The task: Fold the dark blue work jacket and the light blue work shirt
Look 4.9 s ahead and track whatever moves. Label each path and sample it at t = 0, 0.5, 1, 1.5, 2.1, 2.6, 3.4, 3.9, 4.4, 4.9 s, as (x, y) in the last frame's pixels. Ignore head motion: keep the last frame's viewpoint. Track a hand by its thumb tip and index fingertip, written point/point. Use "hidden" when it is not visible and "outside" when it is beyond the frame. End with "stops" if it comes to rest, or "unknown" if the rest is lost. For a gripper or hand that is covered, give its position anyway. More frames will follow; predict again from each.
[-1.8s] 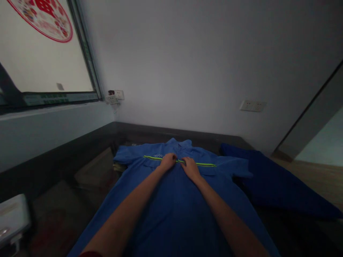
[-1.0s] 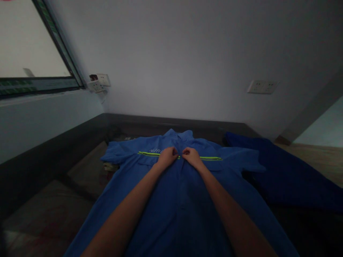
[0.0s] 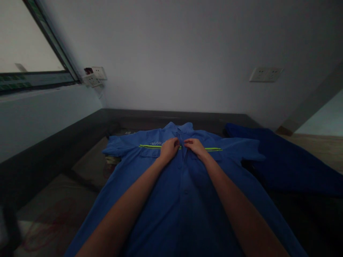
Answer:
right hand: (184, 145)/(182, 142) (181, 143)/(180, 143) (182, 144)/(179, 145) (182, 145)/(179, 146) (180, 146)/(180, 146) (180, 148)/(179, 146) (178, 144)/(182, 144) (178, 141)/(182, 143) (179, 142)/(181, 143) (183, 143)/(183, 139)

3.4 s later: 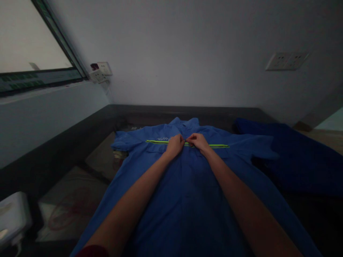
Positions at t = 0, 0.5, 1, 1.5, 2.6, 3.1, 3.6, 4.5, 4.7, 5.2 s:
left hand: (183, 141)/(183, 142) (184, 143)/(183, 142) (183, 142)/(183, 141) (184, 142)/(186, 137) (177, 137)/(179, 131) (156, 127)/(155, 125) (157, 125)/(157, 123) (180, 154)/(182, 145) (180, 155)/(183, 146) (177, 153)/(183, 146)
right hand: (184, 140)/(188, 140) (184, 138)/(188, 139) (185, 139)/(187, 140) (189, 140)/(189, 135) (207, 134)/(205, 130) (212, 131)/(213, 128) (213, 127)/(214, 126) (193, 155)/(190, 146) (191, 157)/(189, 149) (191, 154)/(189, 147)

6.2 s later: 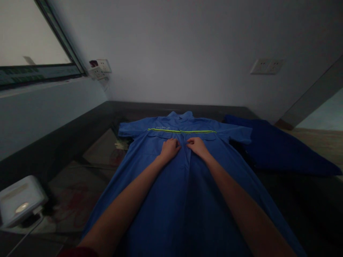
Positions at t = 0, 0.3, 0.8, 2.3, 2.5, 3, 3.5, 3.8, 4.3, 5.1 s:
right hand: (188, 145)/(186, 142) (186, 145)/(184, 142) (185, 145)/(183, 143) (184, 144)/(182, 144) (183, 144)/(182, 144) (182, 145)/(182, 144) (182, 144)/(181, 144) (183, 145)/(180, 144) (181, 141)/(183, 141) (182, 141)/(182, 142)

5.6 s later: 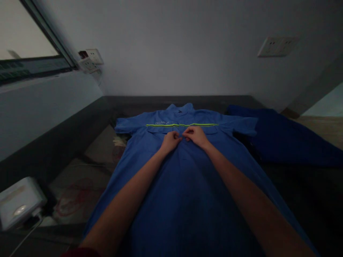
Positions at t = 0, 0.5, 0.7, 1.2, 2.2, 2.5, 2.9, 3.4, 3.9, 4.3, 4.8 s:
light blue work shirt with a neon stripe: (181, 148) (181, 148) (181, 149) (182, 149) (182, 159) stops
left hand: (181, 138)/(179, 139) (180, 137)/(180, 138) (180, 138)/(179, 137) (178, 140)/(178, 134) (176, 173)/(182, 163) (180, 170)/(182, 163) (183, 166)/(181, 165) (184, 166)/(182, 164) (183, 163)/(182, 162) stops
right hand: (182, 135)/(184, 135) (184, 136)/(183, 134) (185, 136)/(184, 136) (189, 142)/(187, 134) (188, 168)/(186, 163) (192, 164)/(187, 159) (189, 167)/(186, 160) (190, 164)/(188, 158) (189, 159)/(186, 156) (186, 160)/(184, 160) (187, 160)/(183, 159)

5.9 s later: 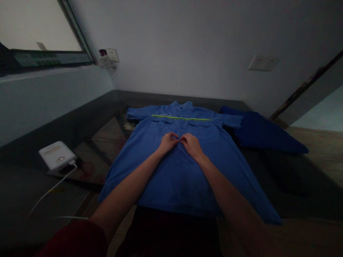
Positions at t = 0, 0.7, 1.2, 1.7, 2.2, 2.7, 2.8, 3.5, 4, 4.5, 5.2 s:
left hand: (178, 142)/(178, 138) (179, 143)/(179, 137) (180, 143)/(180, 135) (179, 140)/(180, 134) (182, 142)/(182, 140) (179, 141)/(181, 137) (178, 141)/(181, 138) (177, 165)/(179, 163) (179, 165)/(179, 165) stops
right hand: (181, 141)/(179, 142) (182, 141)/(182, 141) (182, 140)/(183, 139) (184, 141)/(181, 138) (184, 145)/(184, 137) (189, 154)/(186, 147) (188, 160)/(185, 154) (187, 170)/(182, 167) (189, 163)/(185, 161) (186, 166)/(181, 164) (188, 164)/(184, 162)

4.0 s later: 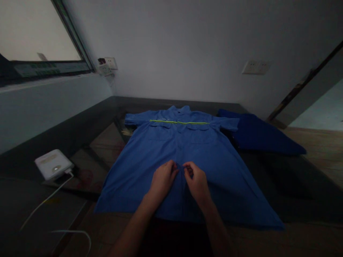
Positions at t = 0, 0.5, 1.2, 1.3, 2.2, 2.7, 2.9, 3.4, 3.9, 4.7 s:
left hand: (177, 170)/(177, 171) (176, 172)/(175, 172) (177, 172)/(177, 173) (177, 171)/(177, 172) (175, 169)/(178, 170) (174, 170)/(177, 170) (173, 169)/(176, 167) (174, 168)/(175, 163) stops

